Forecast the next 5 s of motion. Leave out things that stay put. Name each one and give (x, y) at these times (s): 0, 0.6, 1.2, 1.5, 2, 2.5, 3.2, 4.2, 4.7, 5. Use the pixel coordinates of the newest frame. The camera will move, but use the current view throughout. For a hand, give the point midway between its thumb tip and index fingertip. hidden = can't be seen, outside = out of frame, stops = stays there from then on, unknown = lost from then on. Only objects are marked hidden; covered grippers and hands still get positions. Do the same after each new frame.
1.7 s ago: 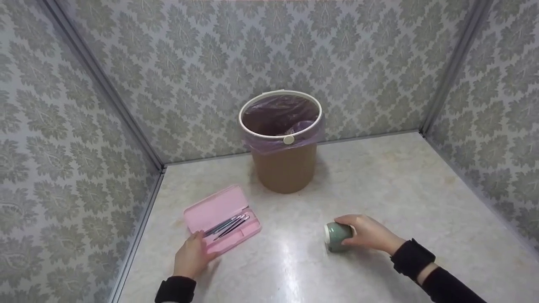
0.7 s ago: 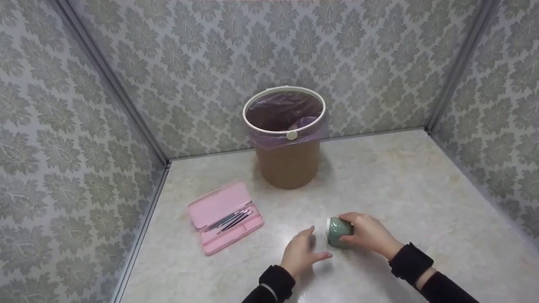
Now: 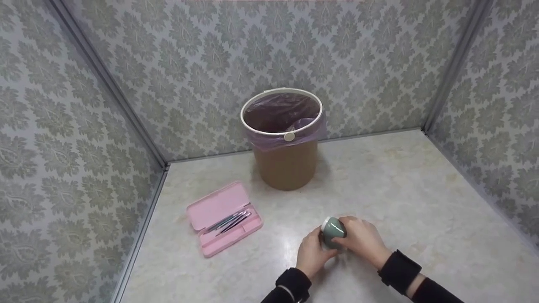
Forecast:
green pencil sharpener: (333, 232) (332, 231) (325, 233) (318, 233) (314, 235) (313, 235) (314, 237) (317, 240) stops
left hand: (327, 236) (326, 234) (319, 235) (311, 236) (306, 237) (304, 236) (306, 235) (309, 241) stops
right hand: (331, 230) (330, 232) (335, 235) (327, 238) (313, 239) (312, 238) (314, 243) (318, 243) (313, 245) (312, 247)

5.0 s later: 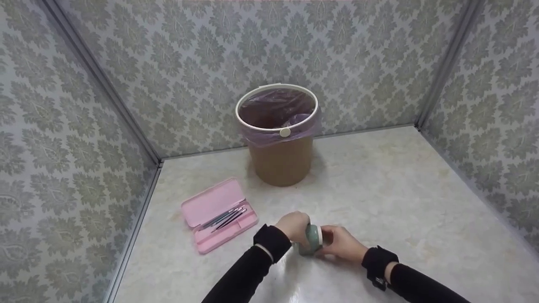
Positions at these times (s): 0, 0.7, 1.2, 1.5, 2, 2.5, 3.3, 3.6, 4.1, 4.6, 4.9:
right hand: (307, 242) (308, 242) (308, 243) (308, 243) (308, 243) (308, 242) (309, 241) (311, 241) (320, 240) (328, 241) (331, 241)

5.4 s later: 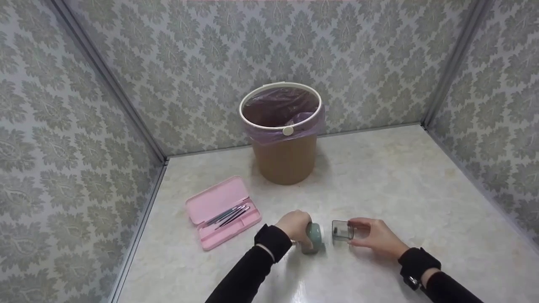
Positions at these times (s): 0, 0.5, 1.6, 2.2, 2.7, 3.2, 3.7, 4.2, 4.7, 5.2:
clear plastic shavings drawer: (343, 231) (345, 192) (321, 96) hidden hidden hidden hidden hidden hidden (307, 105)
right hand: (343, 229) (348, 190) (318, 99) (293, 96) (280, 101) (275, 105) (277, 109) (278, 108) (289, 100) (302, 103)

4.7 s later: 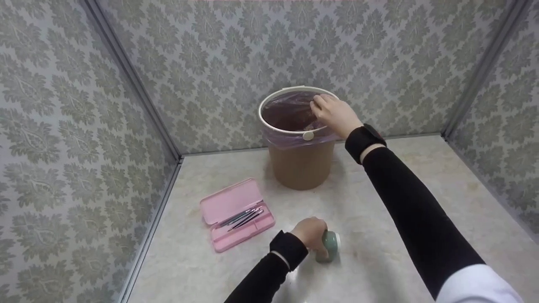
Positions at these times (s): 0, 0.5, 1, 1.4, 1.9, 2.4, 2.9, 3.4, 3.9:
clear plastic shavings drawer: hidden (329, 111) (334, 120) (341, 135) (353, 188) (356, 235) (351, 251) (346, 249) (344, 249)
right hand: (311, 104) (323, 108) (330, 117) (342, 136) (356, 189) (358, 234) (352, 248) (344, 247) (341, 247)

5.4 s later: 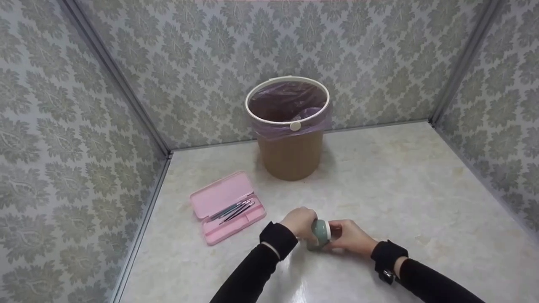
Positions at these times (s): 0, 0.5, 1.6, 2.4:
green pencil sharpener: (319, 232) (319, 233) (329, 210) (369, 177)
left hand: (308, 233) (308, 234) (300, 213) (262, 189)
right hand: (316, 237) (316, 237) (327, 214) (366, 182)

